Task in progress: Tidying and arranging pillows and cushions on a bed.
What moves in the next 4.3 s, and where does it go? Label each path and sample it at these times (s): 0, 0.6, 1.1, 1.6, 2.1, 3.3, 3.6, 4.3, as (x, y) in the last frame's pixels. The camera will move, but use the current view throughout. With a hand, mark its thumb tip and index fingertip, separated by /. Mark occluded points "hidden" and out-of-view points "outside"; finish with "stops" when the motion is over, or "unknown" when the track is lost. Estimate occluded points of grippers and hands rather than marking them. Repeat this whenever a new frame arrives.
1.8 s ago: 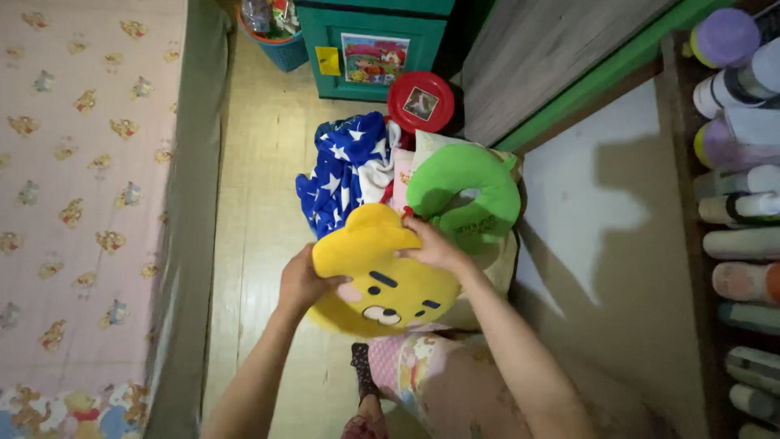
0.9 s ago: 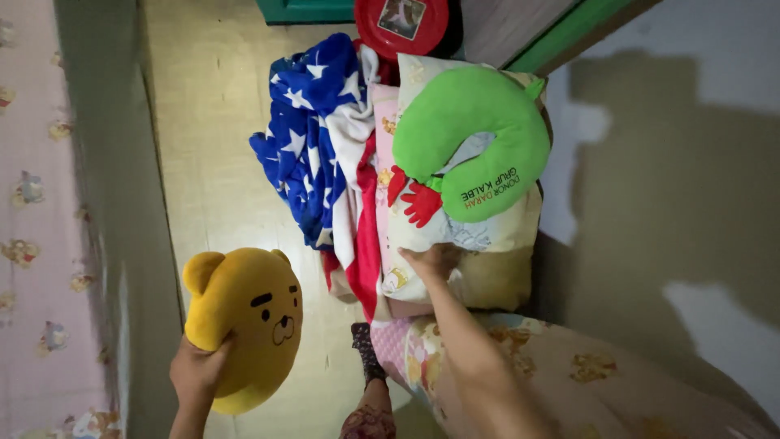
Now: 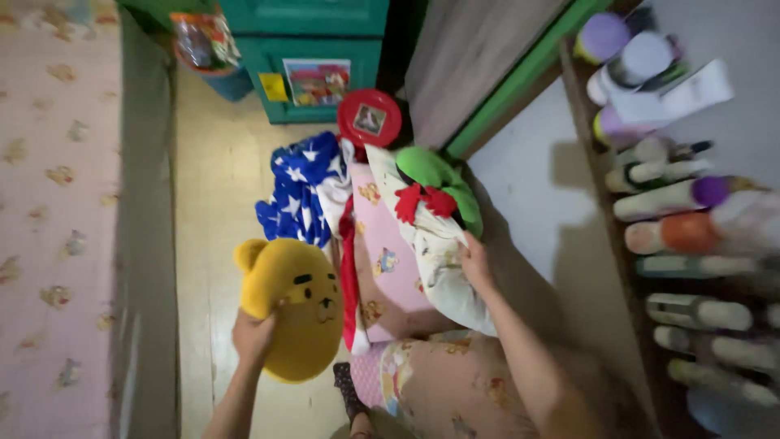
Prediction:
yellow bear-face cushion: (292, 306) (326, 324) (413, 356) stops
white and yellow pillow: (436, 250) (529, 279) (567, 322) outside hidden hidden hidden hidden
green and black neck pillow: (439, 187) hidden hidden (491, 233) stops
left hand: (279, 305)/(265, 299) (319, 297)/(300, 281) (340, 271)/(314, 260) (248, 289)/(282, 285) outside outside outside outside
right hand: (460, 242)/(459, 236) (544, 193)/(540, 194) (565, 196)/(566, 195) (355, 276)/(361, 258) outside outside outside outside

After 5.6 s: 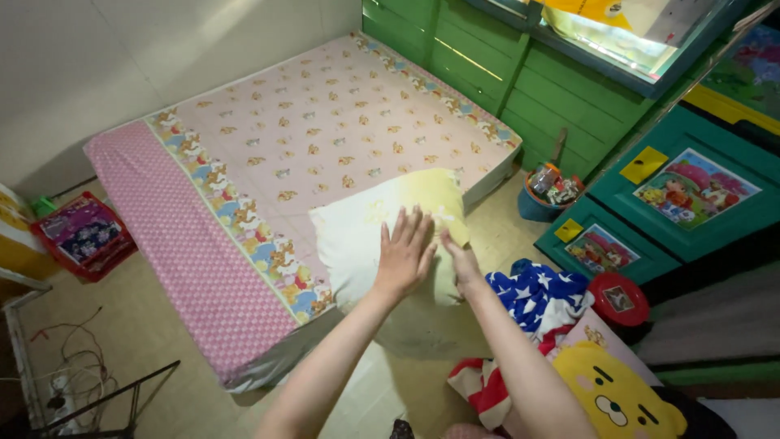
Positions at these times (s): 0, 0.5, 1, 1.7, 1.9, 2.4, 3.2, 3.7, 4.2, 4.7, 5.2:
white and yellow pillow: (392, 256) (418, 259) (411, 251) (390, 318) (382, 308) (397, 291) (452, 287) (475, 275) (457, 264) (422, 235) (406, 253)
left hand: (428, 242)/(416, 211) (322, 247)/(305, 237) (335, 279)/(318, 258) (355, 242)/(361, 235) (351, 245)/(364, 244) (362, 222)/(372, 215) (399, 208)/(410, 219) (431, 274)/(420, 249) (396, 253)/(385, 222) (393, 213)/(393, 201) (382, 216)/(380, 202)
right hand: (444, 230)/(441, 223) (487, 205)/(462, 202) (473, 199)/(445, 199) (379, 257)/(394, 227) (383, 280)/(383, 249) (376, 275)/(384, 237) (506, 241)/(495, 245) (525, 225)/(504, 227) (513, 210)/(483, 220) (526, 183)/(549, 169) (476, 225)/(482, 214)

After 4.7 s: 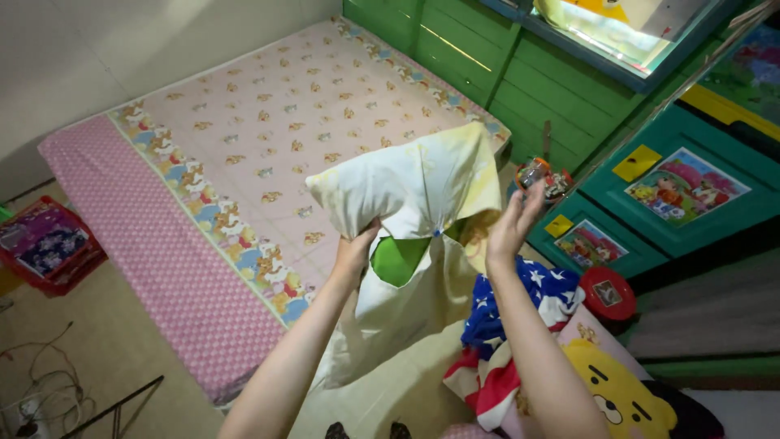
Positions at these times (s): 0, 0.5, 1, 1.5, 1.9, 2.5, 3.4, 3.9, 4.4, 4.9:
white and yellow pillow: (408, 250) (392, 272) (388, 257) (424, 262) (433, 286) (442, 292) (460, 292) (446, 299) (427, 276) (448, 266)
left hand: (377, 227)/(376, 213) (365, 234)/(362, 216) (354, 213)/(365, 211) (354, 230)/(355, 236) (425, 245)/(420, 216) (434, 241)/(412, 208) (416, 276)/(410, 268) (405, 255)/(413, 253) (390, 242)/(400, 246) (411, 231)/(424, 233)
right hand: (518, 195)/(541, 180) (464, 232)/(469, 220) (448, 229)/(480, 202) (489, 211)/(484, 201) (470, 216)/(462, 210) (489, 208)/(471, 207) (528, 210)/(506, 212) (405, 298)/(403, 263) (508, 263)/(523, 253) (494, 280)/(494, 257)

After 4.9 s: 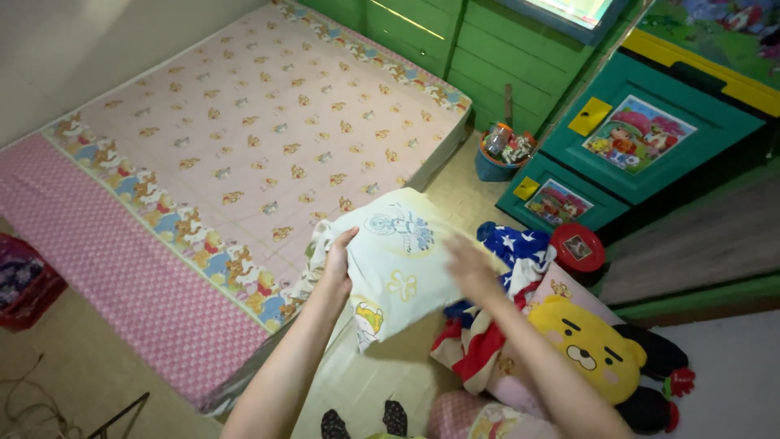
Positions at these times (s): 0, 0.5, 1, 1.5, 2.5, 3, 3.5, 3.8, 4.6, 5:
white and yellow pillow: (400, 259) (421, 247) (380, 236) (306, 284) (66, 351) (5, 295) outside outside outside outside
left hand: (355, 229)/(371, 227) (335, 216)/(360, 220) (253, 256)/(274, 256) (242, 314)/(231, 316) outside outside outside outside outside outside
right hand: (448, 266)/(446, 242) (450, 270)/(462, 234) (428, 201)/(420, 192) (338, 232)/(329, 221) (75, 259)/(73, 256) (42, 203)/(53, 209) outside outside outside outside

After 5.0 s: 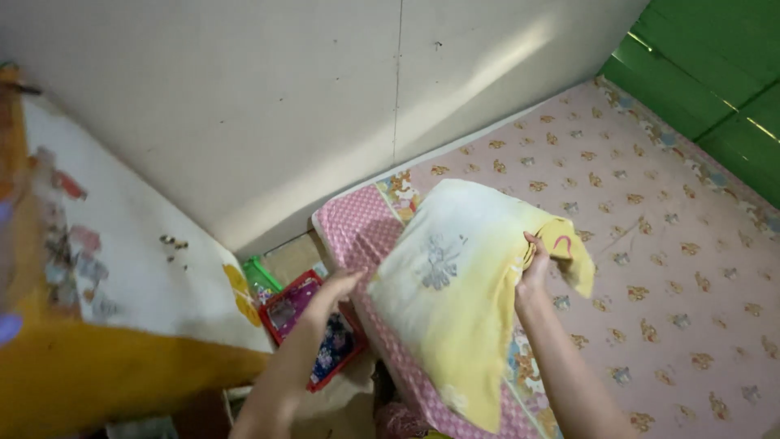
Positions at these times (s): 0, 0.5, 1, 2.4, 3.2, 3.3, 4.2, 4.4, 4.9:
white and yellow pillow: (463, 287) (401, 215) (382, 221) (377, 213) stops
left hand: (367, 269)/(363, 269) (355, 227)/(363, 235) (330, 231)/(323, 227) (343, 248)/(331, 240) (332, 286)/(329, 289) (328, 294)/(327, 292) (399, 222)/(400, 213) (413, 224)/(416, 216) (468, 230)/(476, 222)
right hand: (525, 235)/(512, 226) (471, 192)/(458, 188) (432, 225)/(437, 235) (408, 227)/(407, 225) (413, 241)/(414, 245) (418, 250)/(417, 253) (505, 246)/(500, 249) (523, 262)/(517, 262) (582, 352)/(576, 347)

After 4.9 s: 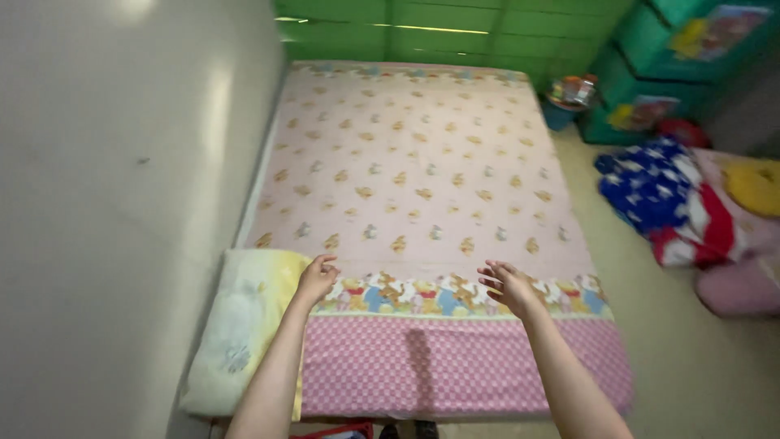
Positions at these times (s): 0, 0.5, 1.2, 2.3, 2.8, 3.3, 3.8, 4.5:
left hand: (338, 269)/(336, 256) (459, 258)/(461, 245) (632, 280)/(636, 271) outside outside outside outside outside
right hand: (494, 263)/(486, 262) (627, 315)/(618, 311) outside outside outside outside outside outside

